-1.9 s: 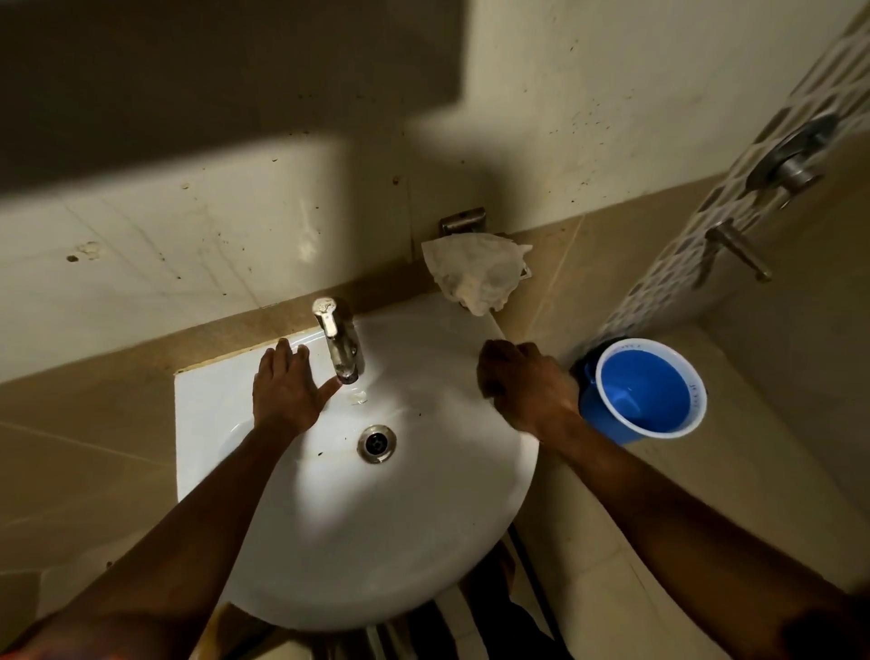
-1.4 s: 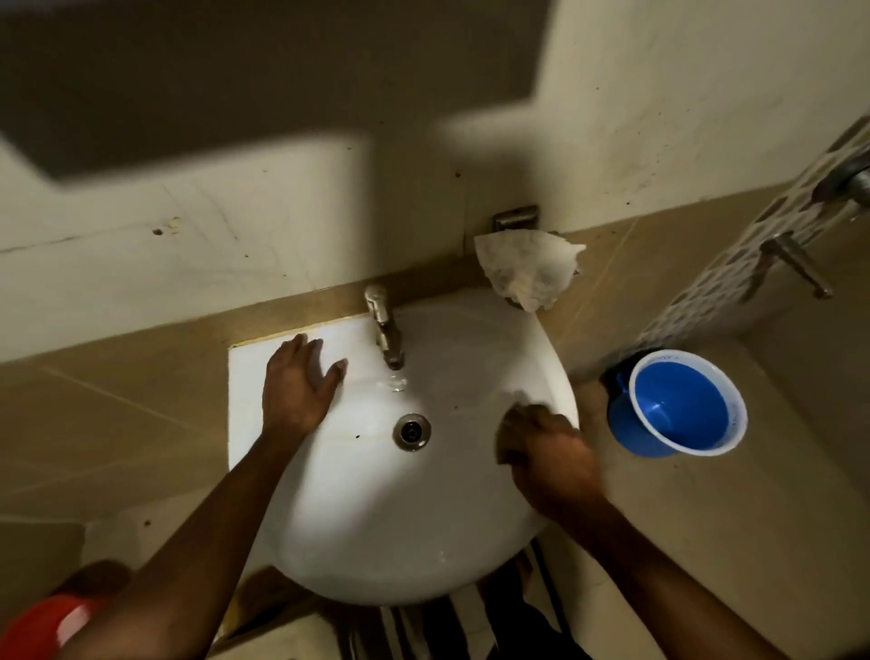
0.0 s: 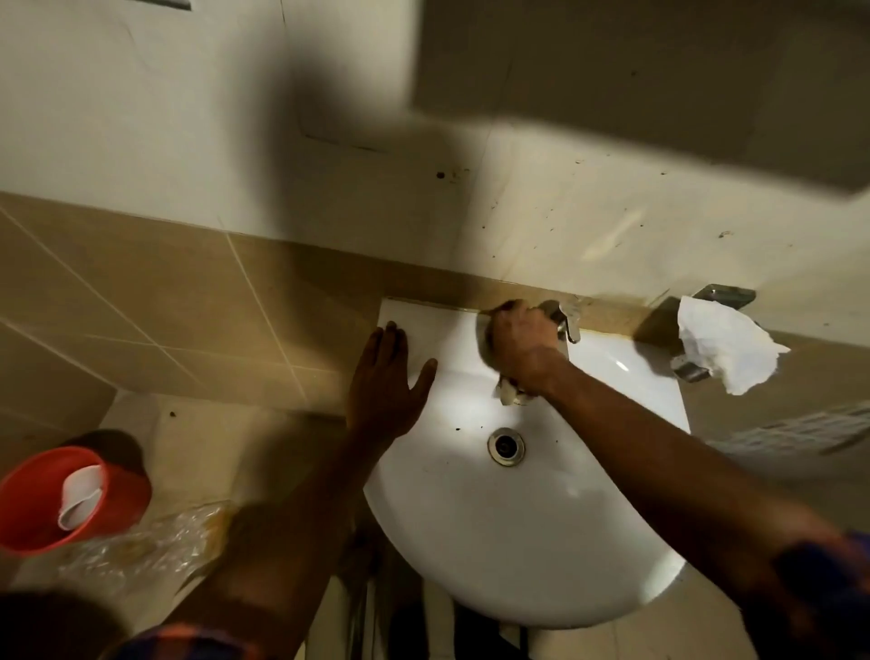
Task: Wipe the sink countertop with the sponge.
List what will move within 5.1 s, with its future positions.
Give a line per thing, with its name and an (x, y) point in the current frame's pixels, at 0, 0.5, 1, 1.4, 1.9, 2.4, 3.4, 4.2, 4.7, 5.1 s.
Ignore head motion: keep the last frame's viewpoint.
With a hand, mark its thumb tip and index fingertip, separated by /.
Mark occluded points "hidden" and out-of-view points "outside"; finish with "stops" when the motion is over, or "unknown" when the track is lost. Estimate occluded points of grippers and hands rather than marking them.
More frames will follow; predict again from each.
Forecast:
beige cloth sponge: (498, 351) (473, 389) (503, 354) (468, 364) (481, 343) (461, 335) (580, 372) (566, 381) (504, 381) (464, 335)
left hand: (431, 362)/(397, 330) (431, 363)/(396, 331) (430, 364)/(397, 330) (431, 367)/(397, 333) (428, 367)/(396, 333) (422, 366)/(396, 333) (504, 393)/(492, 343) (512, 389)/(487, 339) (435, 387)/(395, 339) (432, 382)/(398, 337)
right hand: (496, 329)/(506, 330) (476, 390)/(480, 373) (495, 324)/(504, 327) (460, 365)/(459, 363) (484, 333)/(493, 329) (468, 352)/(457, 339) (587, 400)/(575, 358) (563, 401)/(568, 364) (496, 404)/(520, 369) (459, 347)/(484, 329)

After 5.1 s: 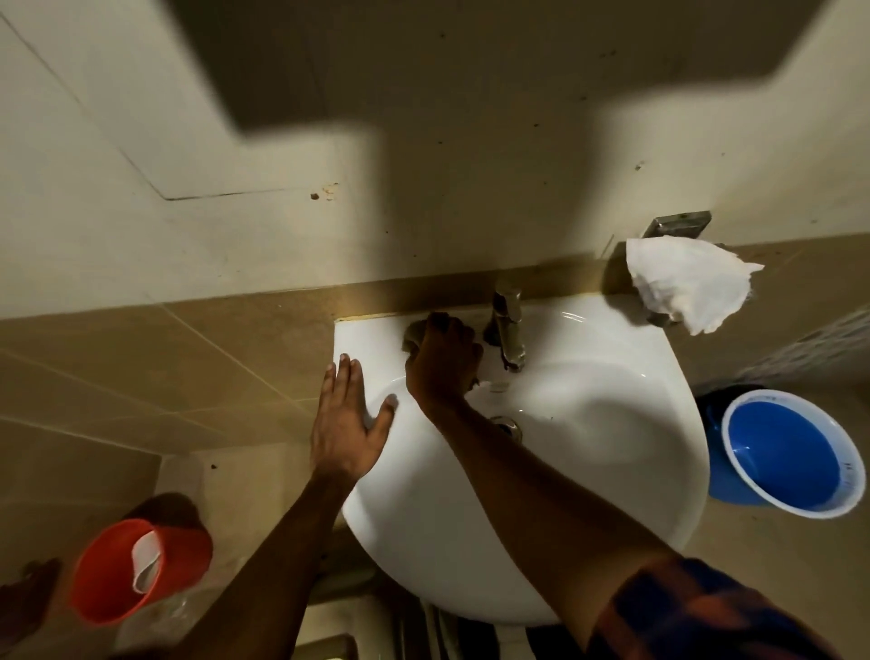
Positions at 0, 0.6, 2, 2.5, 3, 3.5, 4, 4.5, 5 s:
beige cloth sponge: (420, 337) (408, 336) (382, 351) (351, 343) (346, 570) (465, 585) (722, 535) (663, 387) (524, 323)
left hand: (392, 396)/(352, 358) (382, 394)/(342, 361) (296, 446)/(297, 430) (285, 470)/(280, 447) (256, 488)/(273, 481) (380, 521)/(381, 512) (493, 575)/(490, 571) (519, 433)/(501, 412) (490, 365)/(461, 328)
right hand: (417, 351)/(439, 326) (406, 352)/(420, 319) (379, 365)/(381, 338) (347, 340)/(349, 345) (361, 590)/(320, 565) (478, 608)/(440, 571) (731, 561)/(706, 511) (667, 413)/(660, 374) (528, 347)/(521, 311)

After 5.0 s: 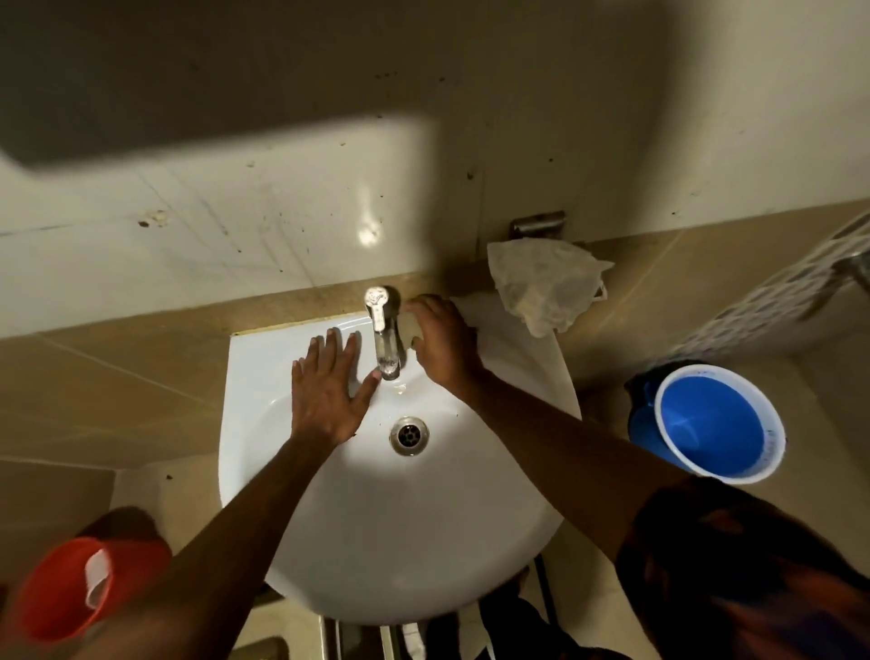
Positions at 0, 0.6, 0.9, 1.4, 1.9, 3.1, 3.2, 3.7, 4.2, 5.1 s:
beige cloth sponge: (415, 325) (434, 358) (417, 344) (412, 328) (476, 342) (417, 339) (415, 334) (377, 395) (347, 359) (367, 407)
left hand: (374, 371)/(352, 335) (382, 369)/(366, 330) (384, 368)/(367, 330) (384, 368)/(366, 330) (385, 368)/(366, 331) (364, 379)/(349, 352) (371, 379)/(350, 349) (341, 379)/(328, 352) (331, 376)/(319, 350) (333, 385)/(317, 344)
right hand: (421, 349)/(410, 314) (443, 372)/(419, 367) (428, 356)/(405, 339) (424, 343)/(399, 314) (488, 362)/(479, 336) (420, 348)/(411, 335) (417, 341)/(413, 337) (395, 419)/(373, 377) (347, 363)/(354, 342) (377, 434)/(369, 382)

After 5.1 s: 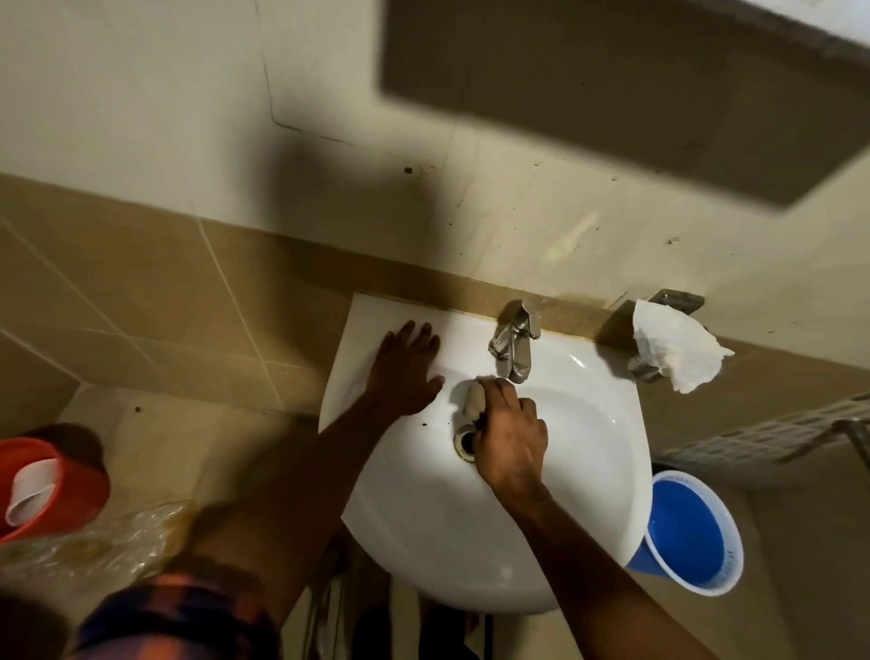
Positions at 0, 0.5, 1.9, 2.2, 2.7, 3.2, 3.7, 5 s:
beige cloth sponge: (477, 403) (454, 362) (486, 403) (496, 442) (499, 367) (488, 402) (479, 440) (375, 327)
left hand: (442, 373)/(434, 331) (438, 372)/(434, 333) (438, 374)/(433, 328) (429, 384)/(432, 332) (425, 386)/(435, 330) (419, 388)/(434, 332) (413, 387)/(432, 330) (328, 376)/(323, 342)
right hand: (479, 430)/(486, 381) (455, 379)/(461, 346) (467, 399)/(457, 390) (455, 413)/(452, 400) (468, 354)/(476, 340) (447, 370)/(451, 360) (471, 425)/(476, 409) (365, 341)/(369, 321)

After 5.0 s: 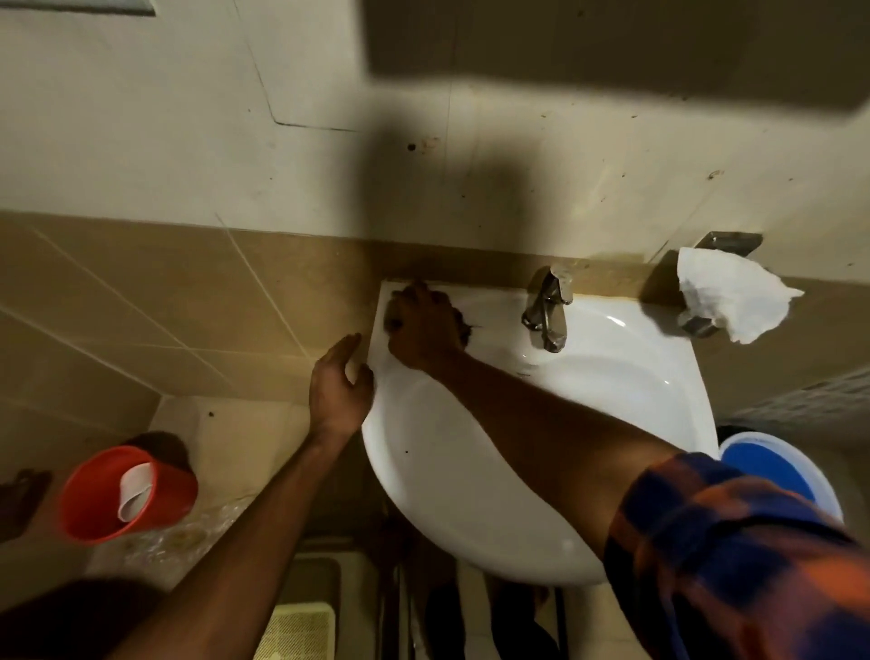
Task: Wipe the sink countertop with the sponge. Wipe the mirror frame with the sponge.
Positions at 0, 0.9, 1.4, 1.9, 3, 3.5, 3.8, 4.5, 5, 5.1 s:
beige cloth sponge: (404, 313) (553, 154) outside outside outside outside outside outside outside outside
left hand: (363, 365)/(355, 333) (263, 0)/outside outside outside outside (752, 68)/outside (738, 77)/outside (719, 49)/outside (560, 43)/outside (461, 43)/outside
right hand: (395, 328)/(397, 307) (566, 197)/(547, 96) outside outside outside outside outside outside outside outside

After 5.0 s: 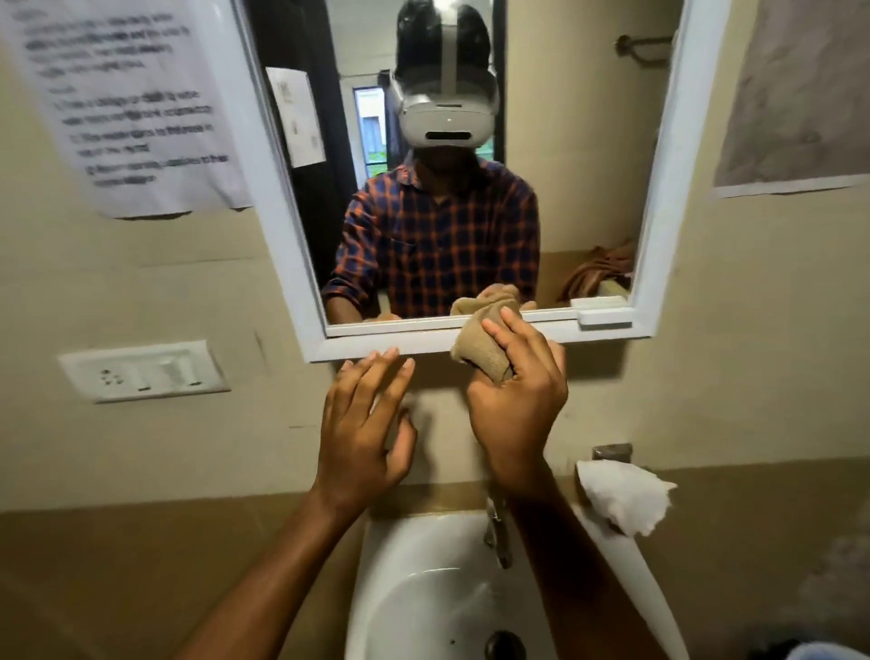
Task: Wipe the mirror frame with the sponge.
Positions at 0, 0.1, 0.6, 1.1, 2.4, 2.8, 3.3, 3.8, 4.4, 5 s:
beige cloth sponge: (485, 342) (411, 350) (308, 374) (438, 361) (321, 381) (355, 399) (345, 379) (377, 382) (485, 384) (586, 358)
left hand: (401, 410)/(401, 358) (356, 421)/(350, 374) (261, 371)/(257, 344) (298, 329)/(282, 318) (305, 332)/(290, 318) (299, 340)/(293, 322) (300, 338)/(292, 319) (287, 335)/(279, 322) (418, 399)/(399, 342) (398, 401)/(372, 338)
right hand: (480, 366)/(486, 319) (417, 372)/(412, 328) (336, 386)/(299, 368) (449, 368)/(426, 357) (327, 396)/(316, 363) (361, 401)/(347, 391) (362, 382)/(341, 362) (392, 393)/(374, 372) (514, 406)/(477, 368) (615, 383)/(580, 336)

